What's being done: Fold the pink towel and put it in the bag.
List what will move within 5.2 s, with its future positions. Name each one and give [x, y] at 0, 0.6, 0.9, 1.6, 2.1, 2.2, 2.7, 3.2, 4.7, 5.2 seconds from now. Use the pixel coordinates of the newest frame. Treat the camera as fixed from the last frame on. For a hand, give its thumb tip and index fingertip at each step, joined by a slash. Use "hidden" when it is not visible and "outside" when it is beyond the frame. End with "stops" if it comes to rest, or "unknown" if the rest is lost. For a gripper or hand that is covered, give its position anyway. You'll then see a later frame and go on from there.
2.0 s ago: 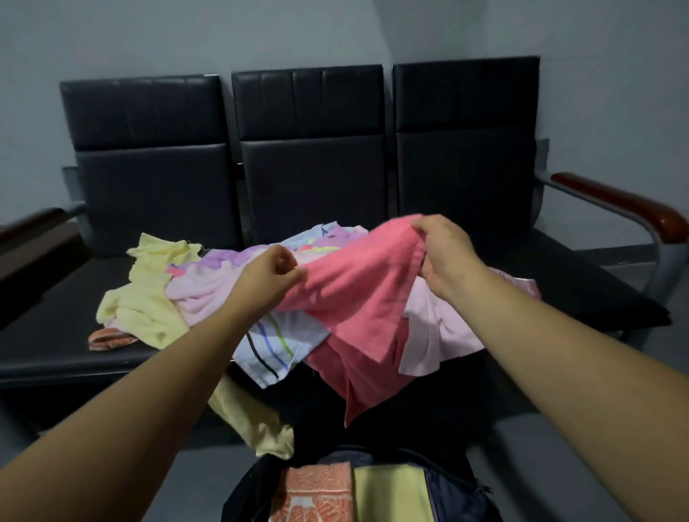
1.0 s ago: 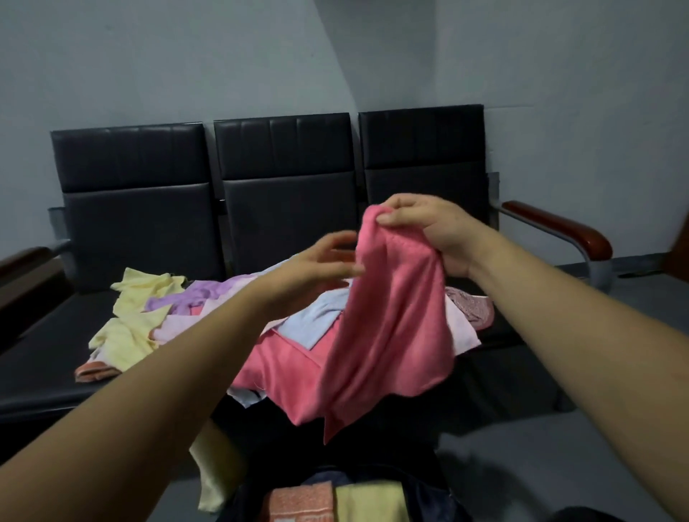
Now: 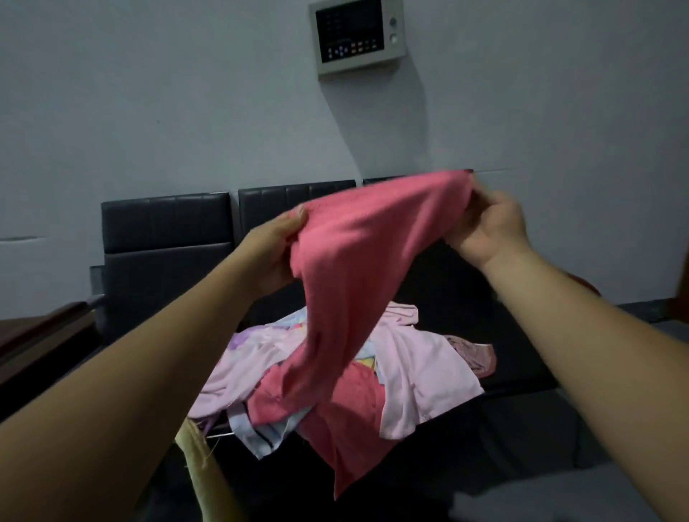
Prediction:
pink towel: [347, 274] [385, 387] [373, 382] [365, 401] [335, 407] [343, 397] [353, 385] [359, 362] [313, 425] [310, 427]
left hand: [307, 212]/[324, 214] [308, 262]/[292, 267] [286, 284]/[280, 295] [317, 287]/[325, 284] [319, 318]/[321, 316] [312, 330]/[315, 332] [304, 267]/[305, 257] [336, 362]/[342, 356] [288, 347]/[300, 350] [286, 349]/[294, 349]
right hand: [458, 182]/[451, 181] [432, 258]/[426, 263] [434, 241]/[437, 242] [392, 268]/[378, 269] [344, 280]/[343, 285] [356, 275]/[354, 277] [385, 259]/[386, 250] [373, 235]/[367, 236] [325, 371]/[342, 359] [331, 370]/[334, 369]

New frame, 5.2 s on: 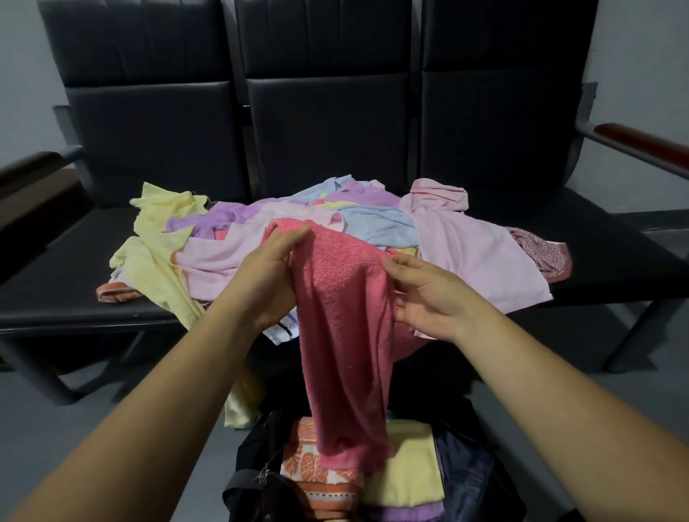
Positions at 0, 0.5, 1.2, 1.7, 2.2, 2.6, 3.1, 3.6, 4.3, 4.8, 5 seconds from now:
pink towel: [344, 334] [361, 341] [391, 345] [404, 333] [370, 336] [355, 308] [382, 328] [365, 309] [365, 323] [375, 306] [371, 302]
left hand: [313, 228]/[323, 228] [322, 261]/[330, 256] [361, 307]/[356, 310] [396, 339]/[392, 341] [339, 241]/[360, 236] [335, 260]/[336, 222] [356, 298]/[364, 279] [350, 248]/[359, 237] [335, 261]/[345, 231] [324, 245]/[335, 240] [324, 246]/[329, 232]
right hand: [378, 263]/[383, 262] [395, 273]/[382, 252] [407, 240]/[406, 228] [423, 234]/[425, 224] [401, 263]/[389, 247] [396, 257]/[393, 257] [412, 233]/[414, 231] [419, 240]/[397, 260] [389, 272]/[368, 265] [418, 239]/[407, 233] [423, 231]/[421, 230]

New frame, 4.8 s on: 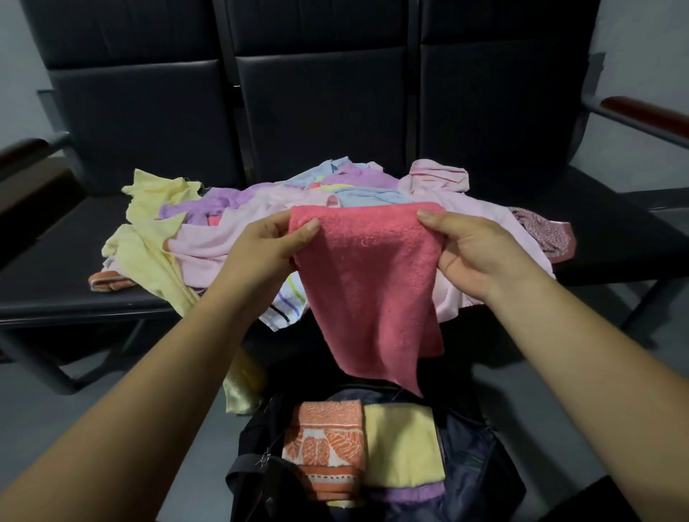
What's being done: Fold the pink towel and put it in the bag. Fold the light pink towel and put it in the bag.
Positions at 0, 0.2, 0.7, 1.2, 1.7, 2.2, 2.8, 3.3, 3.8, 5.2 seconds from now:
pink towel: [371, 288] [368, 285] [376, 288] [372, 299] [354, 282] [368, 276] [369, 267] [393, 273] [399, 349] [402, 411]
left hand: [317, 226]/[329, 220] [317, 226]/[322, 212] [328, 207]/[332, 198] [355, 253]/[366, 243] [334, 245]/[333, 228] [321, 254]/[324, 232] [315, 220]/[317, 206] [319, 214]/[327, 196] [368, 336]/[361, 296] [345, 369]/[350, 369]
right hand: [415, 218]/[405, 212] [422, 209]/[419, 208] [364, 248]/[380, 173] [407, 186]/[410, 175] [394, 226]/[390, 199] [403, 244]/[404, 202] [415, 242]/[418, 206] [447, 192]/[439, 196] [420, 332]/[414, 325] [402, 373]/[408, 377]

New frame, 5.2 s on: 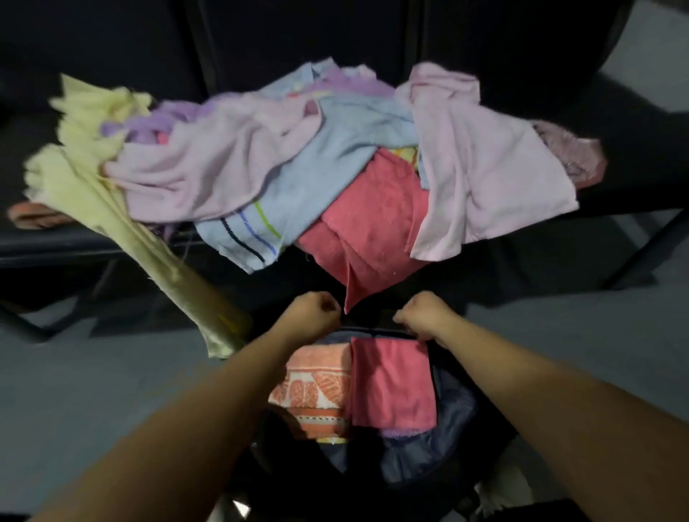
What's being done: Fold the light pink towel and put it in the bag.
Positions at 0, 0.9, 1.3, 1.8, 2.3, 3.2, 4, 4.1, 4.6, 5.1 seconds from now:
light pink towel: [215, 158] [219, 148] [208, 88] [320, 52] [425, 94] [452, 136] [419, 157] [420, 171] [413, 236] [429, 247]
left hand: [333, 318]/[338, 317] [218, 191]/[214, 178] [188, 87]/[185, 92] outside outside outside outside outside outside outside
right hand: [396, 320]/[403, 325] [274, 169]/[275, 143] [288, 60]/[289, 75] outside outside outside outside/[523, 23] [487, 68]/[532, 84] [561, 0]/outside outside

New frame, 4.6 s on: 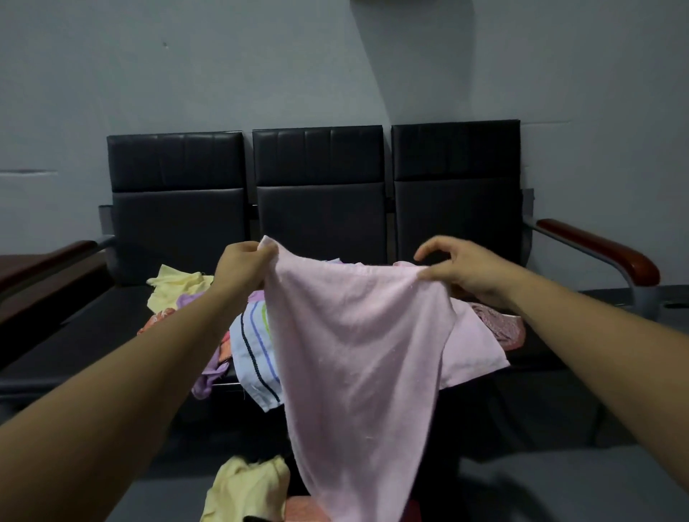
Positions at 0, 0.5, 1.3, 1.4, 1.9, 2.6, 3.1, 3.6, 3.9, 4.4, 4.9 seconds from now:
light pink towel: [361, 371] [356, 373] [344, 361] [348, 359] [361, 339] [366, 334] [351, 363] [346, 361] [346, 350] [328, 363] [340, 370]
left hand: [273, 245]/[273, 265] [304, 256]/[328, 264] [321, 239]/[326, 241] [316, 240]/[317, 241] [308, 205]/[312, 202] [356, 303]/[361, 301] [324, 255]/[335, 263] [324, 313]/[328, 309] [315, 310]/[326, 309] [306, 293]/[317, 288] [297, 293]/[309, 300]
right hand: [418, 277]/[414, 266] [363, 257]/[369, 261] [385, 294]/[397, 305] [394, 260]/[403, 272] [397, 205]/[396, 202] [376, 190]/[372, 184] [376, 279]/[355, 298] [363, 293]/[350, 292] [364, 279]/[355, 281] [366, 308]/[354, 307] [372, 295]/[361, 297]

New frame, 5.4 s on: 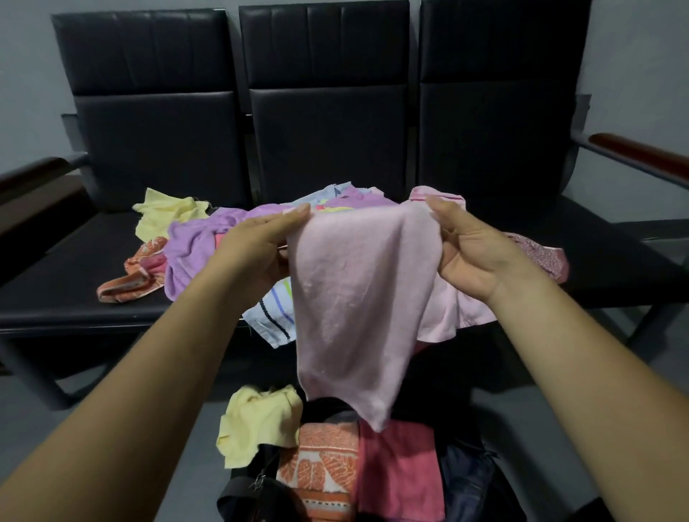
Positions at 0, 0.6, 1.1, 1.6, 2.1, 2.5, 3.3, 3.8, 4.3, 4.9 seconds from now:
light pink towel: [361, 301] [372, 293] [372, 298] [368, 300] [364, 307] [364, 284] [379, 311] [367, 306] [379, 303] [378, 301]
left hand: [310, 212]/[324, 222] [317, 220]/[327, 211] [318, 219]/[323, 232] [315, 217]/[318, 222] [311, 233]/[311, 217] [310, 212]/[312, 206] [362, 251]/[372, 246] [330, 256]/[330, 254] [334, 263]/[331, 244] [335, 245]/[309, 229]
right hand: [420, 207]/[410, 205] [433, 194]/[415, 197] [432, 203]/[418, 204] [433, 206]/[431, 205] [422, 223]/[411, 219] [425, 205]/[426, 194] [405, 214]/[403, 221] [410, 244]/[420, 217] [403, 261]/[399, 234] [417, 240]/[419, 226]

